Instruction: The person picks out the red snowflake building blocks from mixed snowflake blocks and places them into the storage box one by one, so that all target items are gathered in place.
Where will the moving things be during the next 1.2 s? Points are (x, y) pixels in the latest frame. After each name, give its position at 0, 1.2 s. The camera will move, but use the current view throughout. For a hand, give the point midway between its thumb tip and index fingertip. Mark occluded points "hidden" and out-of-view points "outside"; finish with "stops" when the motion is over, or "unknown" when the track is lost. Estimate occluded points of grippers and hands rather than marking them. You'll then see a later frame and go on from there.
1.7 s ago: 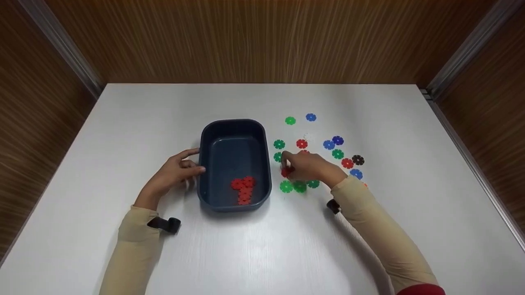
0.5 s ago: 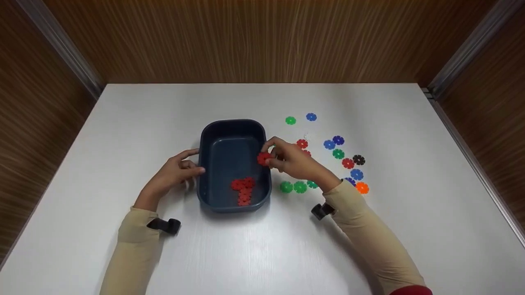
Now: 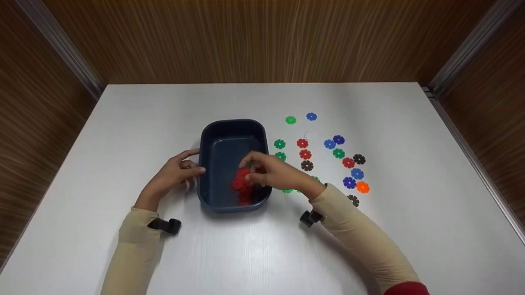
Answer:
right hand: (248, 172) (266, 160)

